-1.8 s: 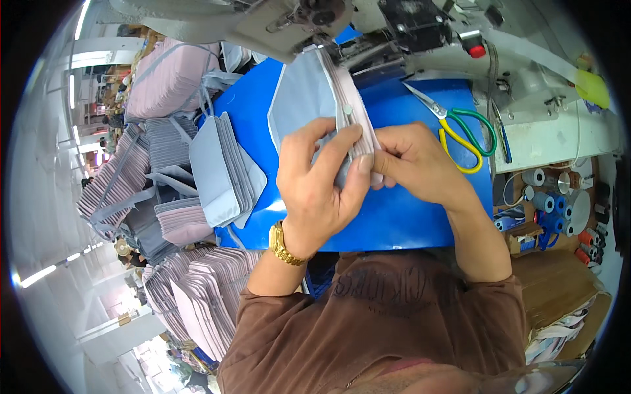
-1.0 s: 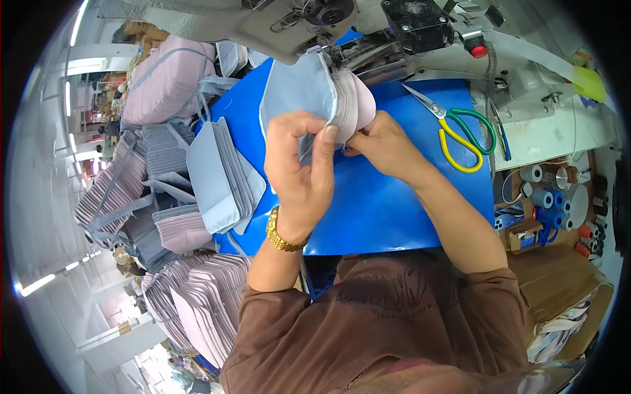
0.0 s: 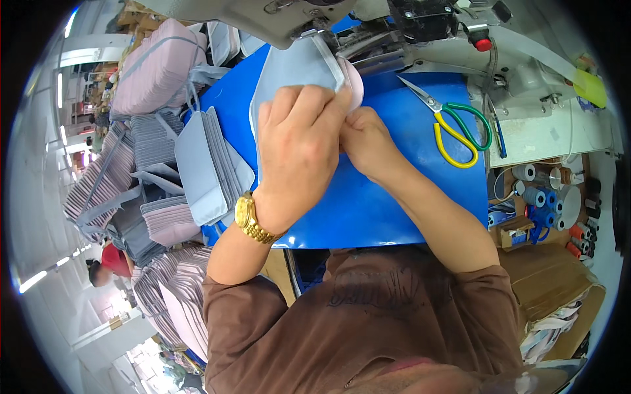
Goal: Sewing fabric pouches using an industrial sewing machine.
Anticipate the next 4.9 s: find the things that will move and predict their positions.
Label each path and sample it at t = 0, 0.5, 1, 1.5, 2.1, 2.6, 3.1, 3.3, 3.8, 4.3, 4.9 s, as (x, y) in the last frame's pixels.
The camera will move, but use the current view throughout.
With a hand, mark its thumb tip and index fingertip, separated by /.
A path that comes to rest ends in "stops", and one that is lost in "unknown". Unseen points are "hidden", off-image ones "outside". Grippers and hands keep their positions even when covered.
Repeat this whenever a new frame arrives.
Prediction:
grey-blue pouch with pink zipper: (304, 74) (266, 101) (352, 172) (358, 158) (357, 145) (350, 135) (334, 99) (318, 62) (310, 62) (293, 84) (302, 89)
left hand: (334, 123)/(348, 91) (343, 70)/(340, 63) (335, 83)/(332, 69) (331, 65)/(321, 51) (335, 77)/(318, 93) (351, 98)/(338, 121) (333, 41)/(331, 68) (353, 53)/(344, 80) (365, 56)/(347, 85) (343, 85)/(334, 102) (348, 108)/(342, 112)
right hand: (322, 117)/(317, 142) (331, 87)/(323, 114) (352, 82)/(375, 101) (352, 88)/(375, 101) (421, 85)/(416, 86) (365, 112)/(356, 78) (507, 110)/(496, 75) unknown

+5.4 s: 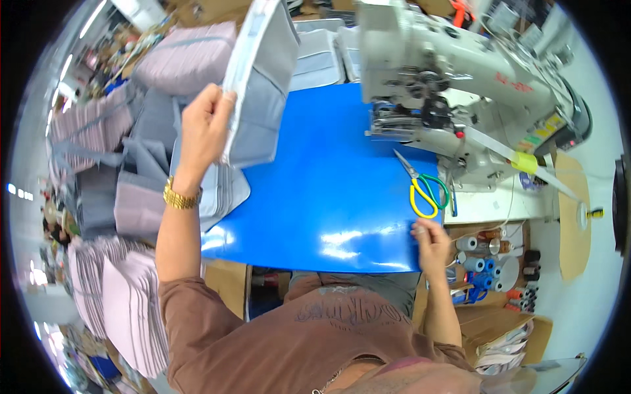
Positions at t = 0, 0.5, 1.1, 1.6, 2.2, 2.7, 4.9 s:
pale pink zipper loop: hidden hidden hidden hidden (510, 342) (511, 334) (531, 305)
left hand: (233, 91)/(217, 111) (310, 105)/(311, 98) (317, 157)/(316, 149) (317, 154)/(316, 146) (320, 155)/(317, 147) (319, 155)/(316, 148) (438, 271)/(457, 223)
right hand: (421, 227)/(420, 220) (425, 248)/(428, 239) (502, 346)/(498, 354) (506, 343)/(506, 351) (508, 339)/(514, 348) (506, 327)/(508, 338) (550, 301)/(561, 270)

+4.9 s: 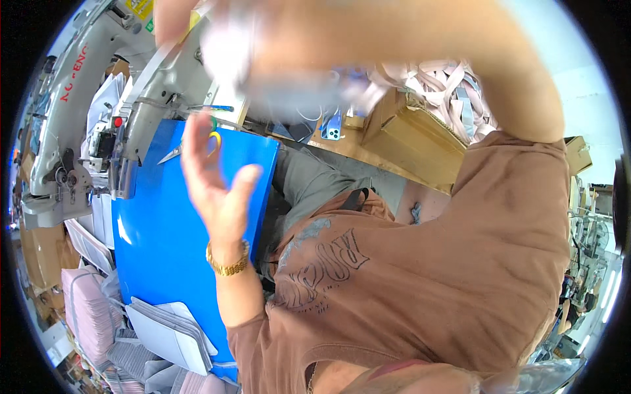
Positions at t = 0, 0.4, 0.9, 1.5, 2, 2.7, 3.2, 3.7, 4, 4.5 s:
grey-blue fabric panel: (166, 340) (166, 340) (166, 340) (166, 340) (166, 340) (176, 345) (225, 298) (230, 295) (229, 295) (223, 290)
pale pink zipper loop: (237, 54) (272, 137) (197, 183) (164, 238) (174, 224) (184, 229) (195, 247) (209, 253) (212, 254) (192, 232)
left hand: (240, 167)/(197, 134) (146, 211)/(156, 165) (177, 217)/(183, 203) (142, 288)/(151, 298) (192, 343)/(189, 344) (194, 333)/(193, 335) (214, 259)/(207, 260) (205, 263)/(203, 262) (205, 264)/(204, 262) (191, 274)/(191, 272)
right hand: (213, 19)/(176, 12) (390, 117)/(377, 92) (413, 61)/(401, 32) (183, 146)/(209, 151) (210, 211)/(213, 213) (216, 223)/(220, 228) (222, 249)/(232, 244) (230, 260)/(236, 253) (229, 261)/(234, 257) (226, 255)/(230, 255)

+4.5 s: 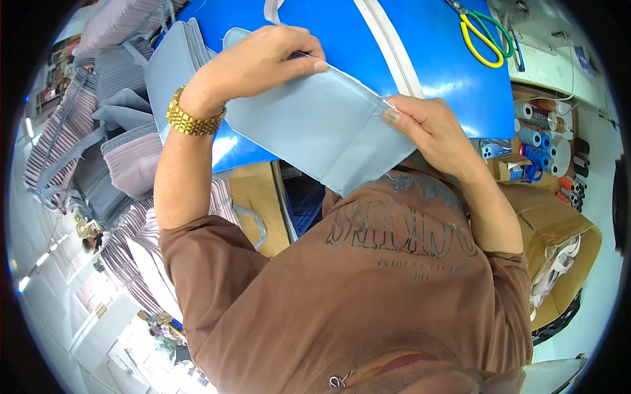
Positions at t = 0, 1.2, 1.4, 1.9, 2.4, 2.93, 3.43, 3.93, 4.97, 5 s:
grey-blue fabric panel: (315, 116) (376, 18) (365, 11) outside outside outside (360, 19) outside (286, 27) (295, 36)
pale pink zipper loop: (392, 54) (492, 74) (465, 76) (419, 30) outside outside outside outside (397, 0) (400, 3)
left hand: (325, 69)/(319, 65) outside outside outside outside outside outside (362, 56)/(404, 33) outside outside
right hand: (387, 115)/(379, 113) (466, 24)/(451, 31) (450, 10)/(429, 16) outside outside outside outside outside stops

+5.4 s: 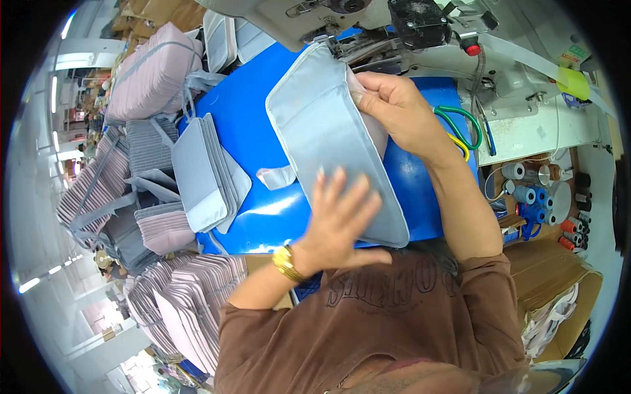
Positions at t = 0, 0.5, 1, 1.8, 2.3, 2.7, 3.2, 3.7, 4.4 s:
grey-blue fabric panel: (333, 143) (327, 154) (307, 115) (262, 70) (310, 158) (314, 126) (326, 143) (325, 109) (281, 85)
pale pink zipper loop: (369, 118) hidden hidden (356, 108) (379, 151) (369, 128) (390, 168) (384, 164) (346, 103)
left hand: (385, 235)/(383, 192) (361, 254)/(391, 235) (326, 183)/(364, 165) (306, 95)/(343, 75) (340, 87)/(345, 70) (360, 206)/(353, 154) (318, 230)/(352, 213) (318, 185)/(354, 162) (287, 93)/(335, 75)
right hand: (352, 93)/(335, 91) (355, 87)/(337, 84) (355, 87)/(339, 86) (353, 85)/(343, 92) (353, 86)/(362, 99) (370, 160)/(361, 147) (382, 206)/(369, 202) (376, 172)/(362, 171) (350, 89)/(354, 104)

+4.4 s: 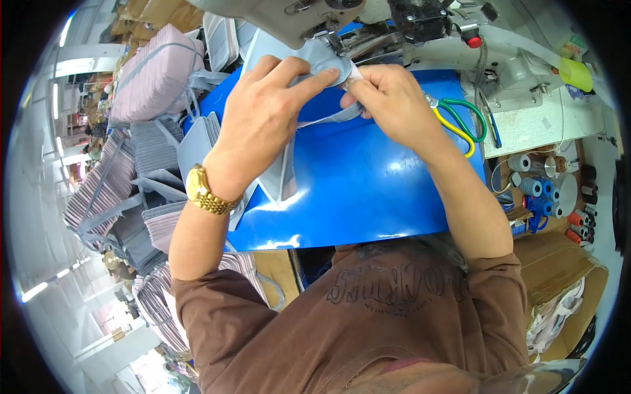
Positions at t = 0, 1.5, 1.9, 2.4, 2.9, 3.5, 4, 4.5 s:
grey-blue fabric panel: (281, 84) (331, 139) (332, 133) (320, 140) (305, 120) (309, 79) (302, 97) (302, 97)
pale pink zipper loop: (347, 98) hidden hidden hidden hidden (379, 124) (364, 137) (364, 137)
left hand: (287, 91)/(334, 71) (280, 159)/(281, 146) (290, 162)/(290, 147) (290, 165)/(292, 149) (270, 146)/(270, 133) (273, 104)/(276, 95) (321, 169)/(318, 156) (346, 386)/(350, 376)
right hand: (350, 84)/(355, 98) (379, 131)/(371, 142) (464, 34)/(455, 44) (412, 163)/(435, 174) (394, 129)/(413, 150) unknown

